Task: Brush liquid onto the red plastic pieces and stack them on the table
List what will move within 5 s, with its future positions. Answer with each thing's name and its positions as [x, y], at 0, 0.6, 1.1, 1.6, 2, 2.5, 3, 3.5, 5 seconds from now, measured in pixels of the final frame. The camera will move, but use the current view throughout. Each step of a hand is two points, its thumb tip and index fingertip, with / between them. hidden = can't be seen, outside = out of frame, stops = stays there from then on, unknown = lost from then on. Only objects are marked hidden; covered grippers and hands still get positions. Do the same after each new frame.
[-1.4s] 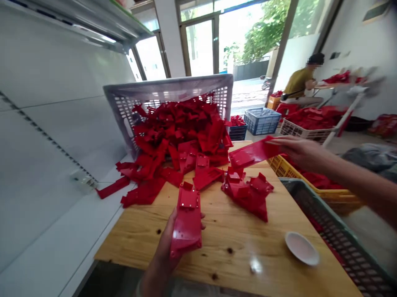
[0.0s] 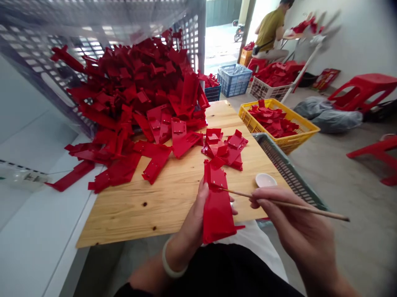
thin wooden brush: [279, 203] [262, 205] [266, 208] [261, 206] [261, 208] [260, 208] [299, 194] [337, 199] [322, 188]
red plastic piece: [217, 205] [212, 201] [210, 199] [208, 201] [206, 202] [206, 202] [205, 176] [223, 152] hidden
left hand: [206, 178]/[223, 186] [203, 179]/[211, 176] [197, 178]/[220, 187] [195, 181]/[222, 191] [193, 181]/[218, 187] [199, 184]/[220, 191] [202, 164]/[206, 163] [224, 135]/[224, 137] [191, 152]/[187, 143]
right hand: [259, 202]/[254, 195] [243, 203]/[236, 196] [244, 204]/[236, 199] [242, 203]/[236, 195] [241, 204]/[235, 195] [241, 204]/[235, 196] [275, 191]/[271, 183] [316, 194]/[307, 187] [306, 185]/[302, 181]

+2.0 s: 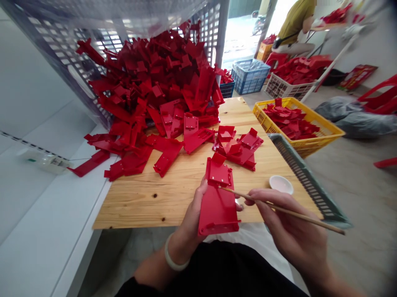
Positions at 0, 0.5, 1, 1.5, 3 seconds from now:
thin wooden brush: [280, 210] [279, 209] [325, 199] [370, 209] [349, 196]
red plastic piece: [218, 198] [219, 198] [216, 173] [235, 150] hidden
left hand: [206, 176]/[231, 184] [213, 180]/[233, 189] [215, 160]/[218, 160] [238, 132]/[237, 135] [202, 148]/[198, 138]
right hand: [257, 204]/[252, 194] [256, 203]/[251, 195] [296, 193]/[293, 185] [344, 201]/[333, 193] [329, 191]/[325, 186]

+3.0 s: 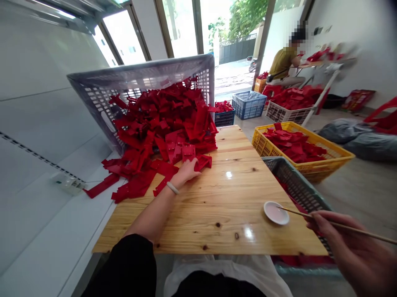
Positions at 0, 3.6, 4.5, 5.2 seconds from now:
thin wooden brush: [335, 224] [321, 221] [313, 213] hidden
red plastic piece: [197, 162] hidden [209, 216] [211, 216]
red plastic piece: hidden [214, 155] [200, 150] [200, 150]
left hand: [201, 172]/[198, 163] [212, 161]/[216, 153] [200, 203]/[218, 211] [199, 200]/[223, 213]
right hand: [315, 218]/[313, 213] [306, 214]/[303, 215] [298, 204]/[302, 211] unknown

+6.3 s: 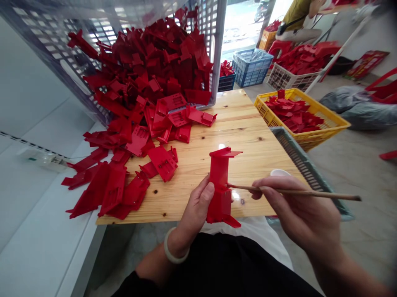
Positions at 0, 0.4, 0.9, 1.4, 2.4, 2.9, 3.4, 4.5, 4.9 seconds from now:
thin wooden brush: [293, 192] [283, 179] [282, 181] [277, 181] [290, 185] [320, 182] [341, 179] [340, 174] [324, 179]
red plastic piece: [221, 187] [218, 190] [217, 189] [216, 188] [221, 185] [246, 153] stops
red plastic piece: [202, 118] [202, 118] [202, 118] [202, 118] [202, 118] [202, 118] [203, 115] [210, 164] [219, 173]
left hand: [212, 181]/[224, 180] [201, 174]/[233, 189] [200, 175]/[232, 191] [199, 174]/[233, 192] [208, 178]/[223, 179] [228, 137]/[229, 137] [200, 104]/[199, 106] [198, 159]/[219, 168] [205, 173]/[222, 176]
right hand: [261, 190]/[256, 188] [268, 178]/[263, 177] [271, 181]/[265, 179] [268, 177]/[261, 178] [270, 185]/[263, 183] unknown

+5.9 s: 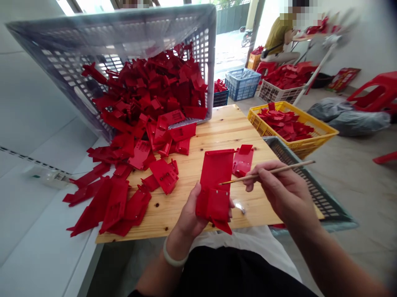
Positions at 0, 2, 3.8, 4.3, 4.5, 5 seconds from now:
thin wooden brush: [267, 172] hidden hidden [304, 177] [294, 177] [289, 202]
red plastic piece: [216, 189] [229, 149] stops
red plastic piece: [164, 176] [164, 176] [205, 178] [199, 180] [195, 181] [212, 191]
left hand: [200, 181]/[228, 197] [212, 153]/[211, 150] [190, 173]/[203, 174] [198, 174]/[200, 172] [190, 171]/[203, 173] [206, 188]/[221, 179]

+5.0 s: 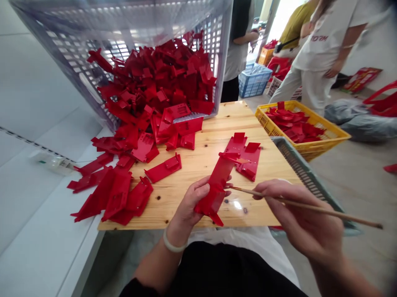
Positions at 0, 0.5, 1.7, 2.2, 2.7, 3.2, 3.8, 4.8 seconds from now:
thin wooden brush: [301, 205] [286, 217] [273, 185] [269, 181] [269, 177] [318, 182] [325, 185] [319, 180]
red plastic piece: [216, 187] [218, 188] [216, 189] [215, 189] [218, 187] [234, 147] stops
red plastic piece: [163, 169] [163, 169] [163, 169] [163, 169] [163, 169] [163, 169] [163, 169] [172, 161]
left hand: [211, 185]/[226, 176] [215, 187]/[228, 177] [203, 177]/[228, 172] [201, 178]/[226, 175] [204, 178]/[225, 176] [232, 138]/[232, 139] [200, 154]/[200, 146] [172, 168]/[168, 154]
right hand: [266, 201]/[261, 195] [255, 208]/[247, 205] [260, 184]/[258, 183] [258, 180]/[256, 179] [254, 176]/[252, 178] [309, 179]/[301, 177] [311, 184]/[310, 184] [307, 178]/[305, 182]

